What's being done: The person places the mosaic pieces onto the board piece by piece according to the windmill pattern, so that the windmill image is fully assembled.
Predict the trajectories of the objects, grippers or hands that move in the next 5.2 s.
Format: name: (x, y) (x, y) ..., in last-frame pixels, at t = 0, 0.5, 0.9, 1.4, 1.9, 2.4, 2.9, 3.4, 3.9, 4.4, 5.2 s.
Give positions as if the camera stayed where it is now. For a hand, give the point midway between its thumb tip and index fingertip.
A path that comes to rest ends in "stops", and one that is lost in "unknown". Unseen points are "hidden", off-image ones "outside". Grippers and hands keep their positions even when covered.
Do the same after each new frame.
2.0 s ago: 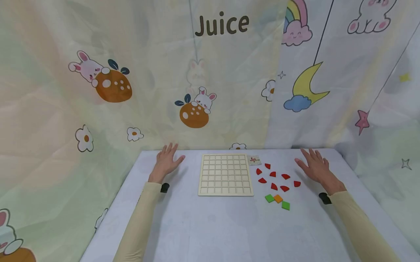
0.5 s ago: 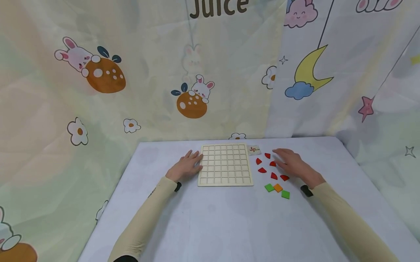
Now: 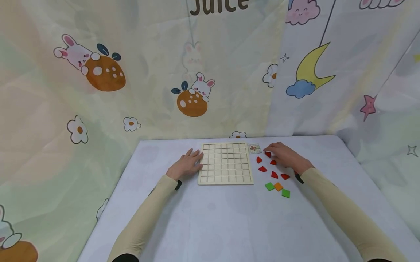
red quarter-circle mosaic piece: (268, 154) (267, 154) (266, 154) (253, 150) (236, 151) (225, 151) stops
right hand: (270, 156) (271, 156) (269, 156) (256, 153) (238, 153) (228, 152) (226, 153) (225, 153) (225, 152) (225, 152) (253, 158)

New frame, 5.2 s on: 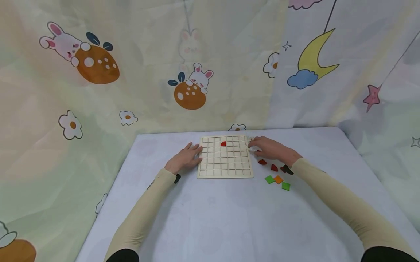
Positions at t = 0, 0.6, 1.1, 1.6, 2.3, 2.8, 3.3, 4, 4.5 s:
red quarter-circle mosaic piece: (258, 152) (258, 152) (260, 152) (260, 152) (259, 152) (262, 152) (261, 151) (253, 148) (230, 147)
right hand: (252, 151) (260, 156) (261, 157) (262, 156) (261, 156) (262, 155) (263, 155) (254, 150) (232, 149)

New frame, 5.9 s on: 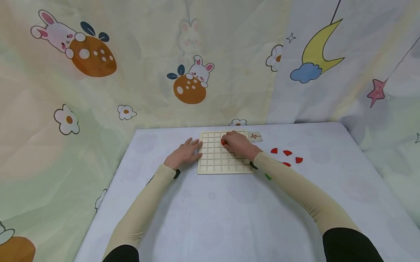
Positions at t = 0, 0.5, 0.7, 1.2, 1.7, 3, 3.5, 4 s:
right hand: (225, 146) (226, 145) (227, 145) (238, 149) (261, 150) (275, 153) (281, 152) (280, 152)

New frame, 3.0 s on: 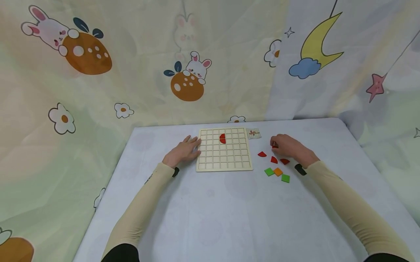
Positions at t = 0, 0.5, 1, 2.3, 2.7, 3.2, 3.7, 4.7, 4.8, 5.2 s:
red quarter-circle mosaic piece: (274, 146) (277, 147) (277, 148) (239, 146) (226, 148) (223, 147) stops
right hand: (274, 150) (280, 149) (279, 149) (242, 148) (229, 150) (224, 148) (223, 148) (225, 147) (225, 147) (230, 148)

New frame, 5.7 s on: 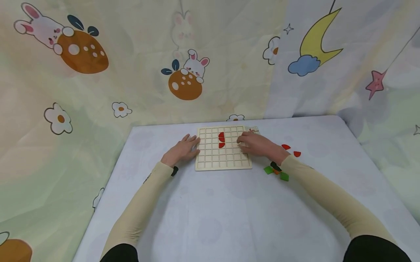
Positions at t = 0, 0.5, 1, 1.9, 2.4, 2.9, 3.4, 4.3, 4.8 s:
red quarter-circle mosaic piece: (261, 153) (261, 153) (261, 152) (262, 153) (262, 152) (262, 153) (262, 153) (261, 153) (251, 148)
right hand: (241, 147) (256, 145) (263, 154) (264, 154) (264, 155) (265, 156) (264, 155) (263, 155) (253, 152)

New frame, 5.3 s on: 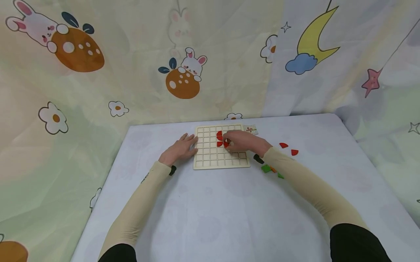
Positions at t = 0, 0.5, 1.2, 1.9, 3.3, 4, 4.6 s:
red quarter-circle mosaic piece: (226, 144) (214, 144) stops
right hand: (227, 147) (213, 146) (213, 146) (213, 145) (217, 147) (229, 148) (238, 149)

